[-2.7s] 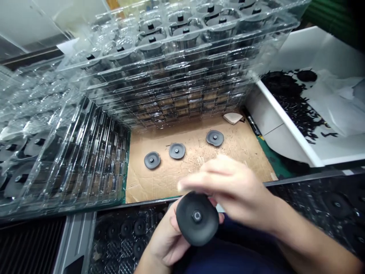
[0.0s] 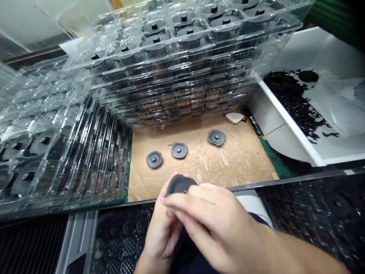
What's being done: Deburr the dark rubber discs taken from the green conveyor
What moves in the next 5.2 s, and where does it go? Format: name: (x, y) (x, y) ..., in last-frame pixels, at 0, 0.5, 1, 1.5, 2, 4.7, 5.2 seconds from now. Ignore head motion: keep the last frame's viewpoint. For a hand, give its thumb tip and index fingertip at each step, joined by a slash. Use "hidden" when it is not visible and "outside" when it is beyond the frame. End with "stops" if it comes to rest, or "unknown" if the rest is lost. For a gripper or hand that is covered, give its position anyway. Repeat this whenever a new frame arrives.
dark rubber disc: (185, 196) (187, 202) (177, 211) (165, 221) (185, 220) hidden hidden
white triangular deburring pad: (173, 208) (199, 186) (201, 177) (202, 172) (202, 169) stops
right hand: (181, 209)/(161, 205) (204, 203)/(186, 198) (180, 207)/(167, 214) (205, 174)/(196, 171) (208, 195)/(201, 189) (304, 149)/(303, 140) (264, 77)/(268, 72)

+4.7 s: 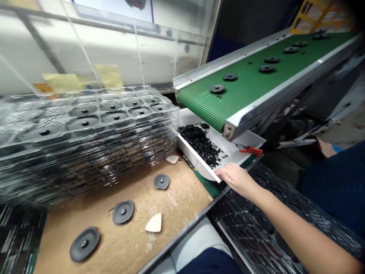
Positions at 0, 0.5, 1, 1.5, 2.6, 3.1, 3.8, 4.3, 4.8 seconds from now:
dark rubber disc: hidden (186, 134) (179, 166) outside outside outside outside outside outside
white triangular deburring pad: (155, 223) (155, 223) (155, 223) (155, 223) outside outside outside outside (131, 271)
right hand: (212, 176)/(210, 170) (183, 134)/(184, 130) (176, 159)/(177, 170) (139, 245)/outside outside outside (162, 253)/(154, 254) outside (145, 264)/outside

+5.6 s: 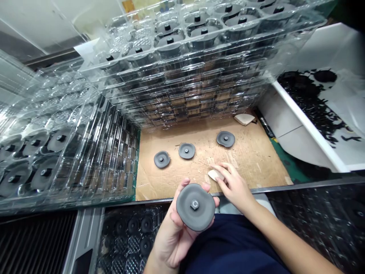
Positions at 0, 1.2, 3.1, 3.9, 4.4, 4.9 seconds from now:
dark rubber disc: (196, 206) (194, 197) (208, 214) (202, 219) (197, 210) (193, 203)
white triangular deburring pad: (215, 175) (216, 173) (194, 187) (222, 180) (215, 180) (206, 178)
left hand: (175, 212)/(188, 182) (181, 205)/(186, 178) (207, 213)/(208, 187) (193, 228)/(202, 189) unknown
right hand: (218, 176)/(211, 167) (217, 175)/(211, 167) (217, 192)/(195, 199) (225, 179)/(217, 174) (213, 203)/(192, 208) (211, 176)/(196, 179)

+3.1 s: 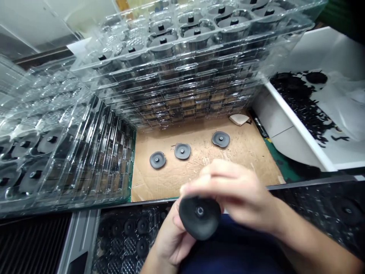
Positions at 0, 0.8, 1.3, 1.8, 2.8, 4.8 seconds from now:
dark rubber disc: (200, 215) (193, 221) (189, 211) (186, 204) stops
white triangular deburring pad: (185, 189) (216, 181) (209, 180) (198, 180) (176, 186) (203, 185)
left hand: (198, 214)/(201, 188) (183, 230)/(194, 190) unknown
right hand: (207, 194)/(186, 201) (219, 180)/(211, 174) (203, 204)/(183, 210) (203, 177)/(189, 180) (199, 188)/(181, 189) (206, 178)/(198, 180)

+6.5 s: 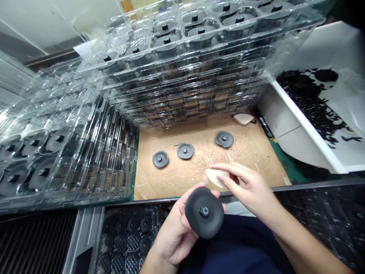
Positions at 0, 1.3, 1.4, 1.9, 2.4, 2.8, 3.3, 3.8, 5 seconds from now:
dark rubber disc: (204, 212) (207, 223) (204, 226) (207, 216) (190, 204) (188, 201) (191, 202) (195, 203) (185, 191)
white triangular deburring pad: (217, 177) (183, 199) (209, 167) (206, 187) (206, 177) (211, 182) (174, 197) (219, 219) (214, 173)
left hand: (199, 218)/(204, 186) (206, 218)/(215, 206) (195, 222)/(210, 194) (203, 216)/(212, 189) (192, 214)/(187, 182) (176, 210)/(181, 176) (192, 207)/(189, 179) (190, 226)/(189, 181) (171, 200)/(183, 177)
right hand: (216, 177)/(207, 172) (203, 193)/(187, 197) (213, 168)/(201, 165) (222, 189)/(202, 185) (209, 177)/(196, 176) (212, 181)/(204, 179) (193, 211)/(175, 206) (216, 210)/(204, 217) (210, 172)/(206, 168)

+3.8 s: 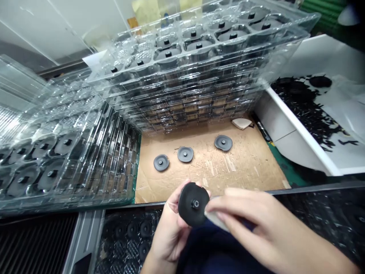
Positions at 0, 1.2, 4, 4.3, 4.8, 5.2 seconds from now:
dark rubber disc: (194, 204) (185, 193) (190, 202) (184, 204) (189, 211) (190, 209)
white triangular deburring pad: (217, 218) (214, 177) (194, 184) (210, 190) (213, 197) (230, 193)
left hand: (189, 224)/(189, 183) (172, 201)/(183, 179) (181, 221)/(185, 180) (172, 222)/(180, 182) (180, 218)/(183, 184) (180, 229)/(184, 186)
right hand: (214, 210)/(202, 217) (210, 176)/(206, 172) (202, 184)/(186, 183) (213, 187)/(205, 182) (212, 193)/(203, 187) (227, 199)/(213, 185)

